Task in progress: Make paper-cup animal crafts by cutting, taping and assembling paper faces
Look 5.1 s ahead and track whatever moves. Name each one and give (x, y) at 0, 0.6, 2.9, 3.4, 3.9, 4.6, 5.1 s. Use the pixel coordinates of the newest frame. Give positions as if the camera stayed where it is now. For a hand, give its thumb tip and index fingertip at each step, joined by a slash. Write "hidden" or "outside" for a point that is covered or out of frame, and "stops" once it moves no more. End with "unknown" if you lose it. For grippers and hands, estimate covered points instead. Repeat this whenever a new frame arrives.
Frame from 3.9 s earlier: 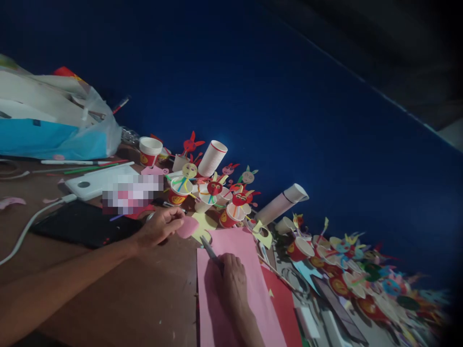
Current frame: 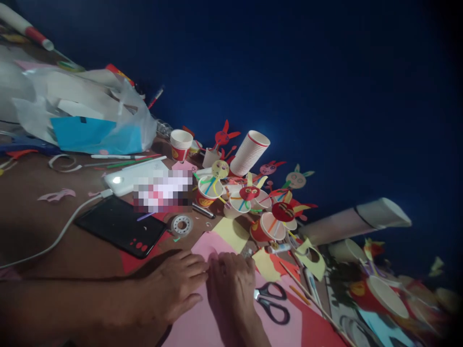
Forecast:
small jagged yellow paper piece: (265, 265) (265, 265) (265, 265) (265, 265) (265, 265) (249, 276) (232, 287)
small orange-red paper scrap: hidden hidden outside (291, 346) hidden hidden hidden
left hand: (202, 299)/(211, 282) (205, 313)/(212, 279) unknown
right hand: (214, 264)/(211, 256) (225, 273)/(216, 262) outside outside outside (269, 260)/(262, 258) (253, 269)/(247, 275)

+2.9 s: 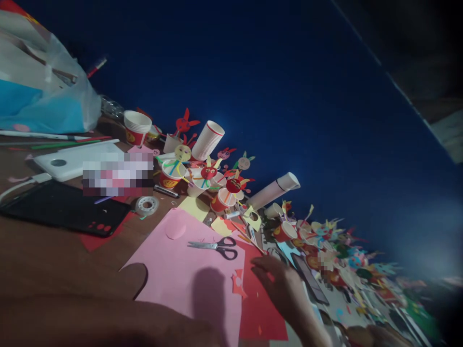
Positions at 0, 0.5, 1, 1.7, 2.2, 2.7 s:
small jagged yellow paper piece: (221, 227) (221, 227) (221, 227) (208, 233) (196, 240) (186, 234)
small orange-red paper scrap: (238, 282) (237, 271) hidden hidden hidden hidden
right hand: (257, 267)/(251, 263) (242, 284)/(237, 286) (238, 270)/(235, 269) (223, 223)/(219, 223) (211, 224)/(207, 229) (193, 229)/(193, 228)

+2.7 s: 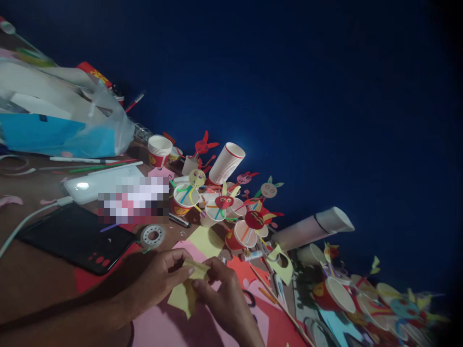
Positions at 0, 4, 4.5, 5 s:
small jagged yellow paper piece: (188, 286) hidden hidden (213, 260)

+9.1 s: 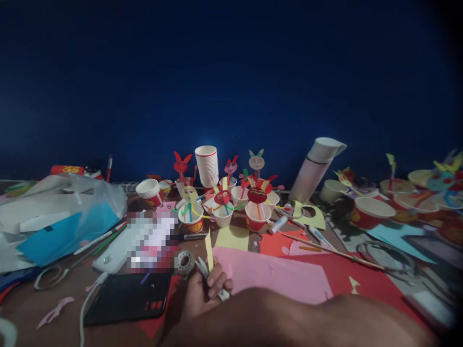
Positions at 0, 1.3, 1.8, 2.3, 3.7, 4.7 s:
black-handled scissors: hidden (215, 291) (220, 281) (240, 271) (275, 274) (269, 280)
small jagged yellow paper piece: hidden (201, 249) (208, 238) (210, 239) (217, 242) (256, 283)

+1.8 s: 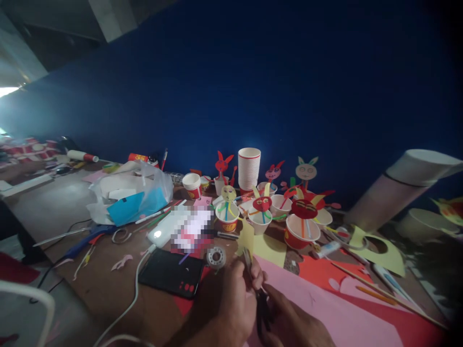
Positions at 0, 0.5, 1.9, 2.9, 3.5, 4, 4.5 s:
black-handled scissors: (258, 289) (290, 289) (323, 307) (321, 311) stops
small jagged yellow paper piece: (247, 241) (248, 243) (254, 247) (295, 306) (289, 311) (297, 322) (296, 323)
left hand: (252, 258)/(250, 275) (244, 250)/(240, 259) (256, 263)/(249, 264) (285, 330)/(289, 311) (266, 299)/(268, 290) (280, 342)/outside outside
right hand: (267, 328)/(261, 287) (310, 346)/(286, 287) (341, 333)/(323, 299) (299, 317)/(292, 304) (300, 319)/(303, 328) (318, 323)/(317, 320) (324, 239)/(339, 259)

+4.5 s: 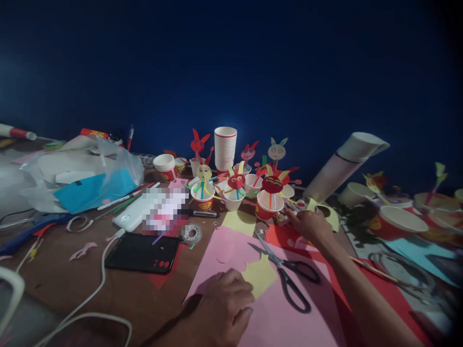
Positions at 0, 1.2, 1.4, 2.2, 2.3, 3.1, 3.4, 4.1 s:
white glue stick: (291, 214) (263, 278) (262, 280) (258, 286) (258, 287) stops
left hand: (249, 312)/(256, 318) (238, 291)/(249, 271) (238, 288)/(248, 268) (243, 286)/(253, 274) (255, 297)/(259, 277) (262, 295)/(264, 291) (261, 297)/(263, 289) (261, 301)/(260, 295)
right hand: (286, 210)/(296, 224) (266, 287)/(265, 293) (262, 288)/(260, 293) (257, 293)/(263, 301) (259, 296)/(263, 301) (314, 255)/(311, 254) (341, 239)/(339, 238) (243, 236)/(243, 242)

